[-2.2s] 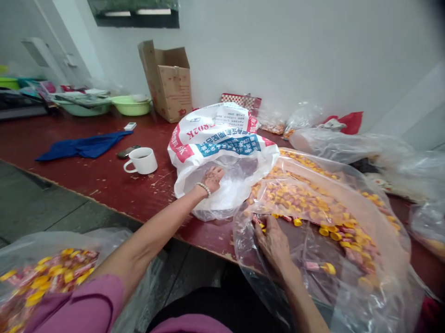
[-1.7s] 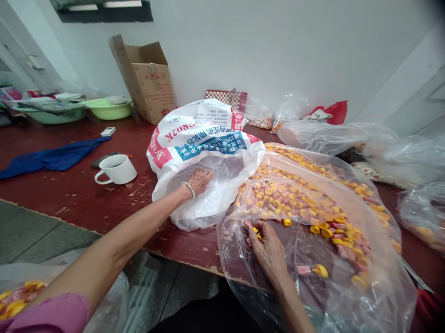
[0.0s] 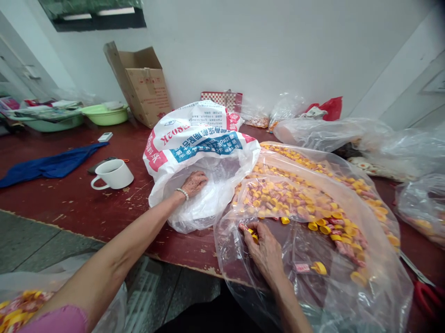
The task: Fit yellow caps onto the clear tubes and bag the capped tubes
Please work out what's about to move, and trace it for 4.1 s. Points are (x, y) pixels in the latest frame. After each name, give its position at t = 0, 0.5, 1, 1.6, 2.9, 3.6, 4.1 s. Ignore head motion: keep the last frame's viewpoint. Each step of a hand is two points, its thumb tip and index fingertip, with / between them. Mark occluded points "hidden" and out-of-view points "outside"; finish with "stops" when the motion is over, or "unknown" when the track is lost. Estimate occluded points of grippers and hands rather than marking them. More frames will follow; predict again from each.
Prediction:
clear tube: hidden hidden hidden (207, 254) (211, 260) (225, 262) (225, 272)
yellow cap with pink insert: hidden hidden hidden (247, 236) (219, 243) (233, 246) (235, 249)
left hand: (204, 183)/(208, 182) (203, 177)/(201, 173) (210, 176)/(206, 176) (217, 264)/(219, 248) (219, 271)/(218, 263) (235, 274)/(234, 259) (238, 283)/(238, 278)
right hand: (246, 227)/(247, 229) (247, 228)/(247, 229) (247, 229)/(246, 230) (263, 236)/(263, 227) (247, 228)/(248, 229) (240, 248)/(244, 244) (222, 261)/(230, 255)

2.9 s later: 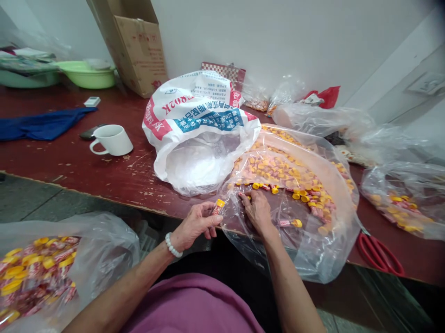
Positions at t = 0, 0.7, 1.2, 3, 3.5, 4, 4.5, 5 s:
clear tube: (216, 212) (226, 216) (227, 222) hidden hidden hidden hidden hidden
yellow cap with pink insert: (220, 204) (231, 208) (234, 209) hidden hidden hidden hidden hidden
clear tube: (285, 223) (285, 223) (285, 223) (285, 223) (285, 223) (285, 223) (267, 224) (265, 228)
yellow cap with pink insert: (297, 223) (297, 223) (297, 223) (297, 223) (297, 223) (294, 221) (292, 224) (290, 230)
left hand: (224, 218)/(221, 215) (235, 223)/(234, 215) (238, 228)/(237, 226) unknown
right hand: (244, 194)/(244, 196) (238, 208)/(241, 206) (228, 210)/(233, 208) (265, 199)/(258, 197) outside (292, 225)/(292, 215) (299, 231)/(298, 225) (301, 240)/(296, 241)

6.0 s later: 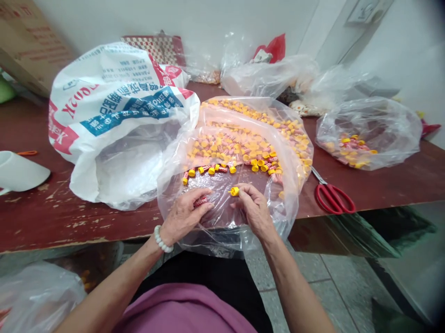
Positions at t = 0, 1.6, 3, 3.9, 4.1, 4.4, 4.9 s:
clear tube: (202, 201) (175, 230) (167, 236) (126, 194) hidden hidden hidden
yellow cap with pink insert: hidden hidden (163, 224) (163, 165) (163, 157) (163, 147) (120, 197)
left hand: (212, 203)/(213, 193) (176, 232)/(186, 223) (162, 212)/(172, 226) (120, 172)/(132, 175) unknown
right hand: (239, 190)/(237, 193) (372, 127)/(376, 122) (166, 245)/(162, 213) (212, 175)/(211, 166) (210, 175)/(212, 168) (214, 174)/(214, 169) (173, 189)/(181, 180)

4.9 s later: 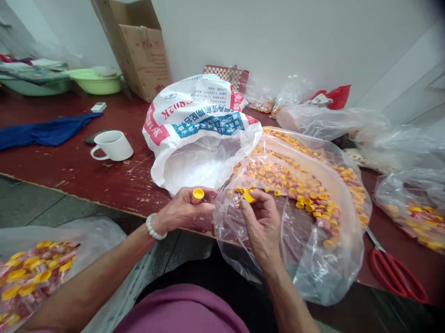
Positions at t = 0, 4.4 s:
left hand: (215, 207)/(218, 196) (211, 167)/(208, 165)
right hand: (245, 204)/(249, 197) (245, 217)/(242, 216)

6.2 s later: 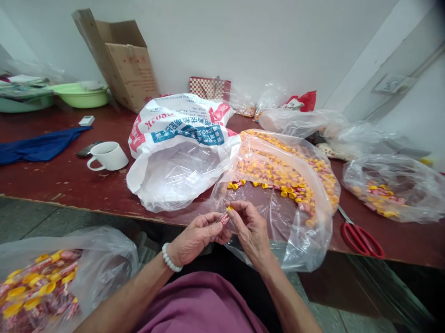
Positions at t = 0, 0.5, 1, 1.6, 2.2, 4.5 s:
yellow cap with pink insert: (228, 212) (225, 217) (173, 184) (171, 185) (169, 186) hidden
yellow cap with pink insert: hidden hidden hidden (242, 195) (206, 208) hidden
left hand: (224, 224)/(228, 224) (224, 222)/(227, 226) (180, 185)/(180, 183) (180, 183)/(176, 179) (183, 184)/(183, 183) (75, 233)/(82, 221)
right hand: (231, 213)/(232, 205) (217, 234)/(222, 216) (244, 191)/(242, 184) (239, 193)/(241, 189) (205, 208)/(209, 204) (248, 191)/(241, 188)

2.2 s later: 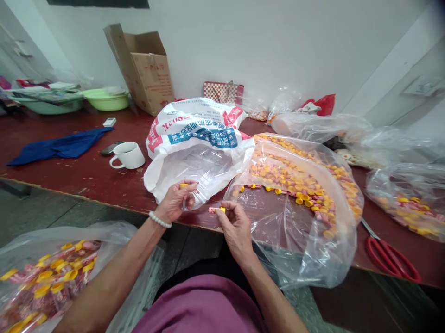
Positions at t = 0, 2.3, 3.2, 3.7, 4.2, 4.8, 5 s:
clear tube: hidden hidden (206, 218) (208, 234) hidden hidden hidden
yellow cap with pink insert: hidden hidden (224, 216) (209, 224) (179, 167) (174, 173) (198, 214)
yellow cap with pink insert: hidden hidden hidden hidden hidden (257, 196) (224, 210)
left hand: (197, 184)/(196, 184) (97, 226)/(103, 215) (201, 224)/(211, 219) (210, 238)/(214, 233) (181, 172)/(183, 172) (181, 177)/(182, 173) (209, 218)/(213, 210)
right hand: (218, 210)/(221, 205) (259, 195)/(253, 192) (229, 214)/(225, 211) (203, 248)/(206, 224) (250, 195)/(245, 190) (252, 192)/(252, 190) (231, 210)/(226, 208)

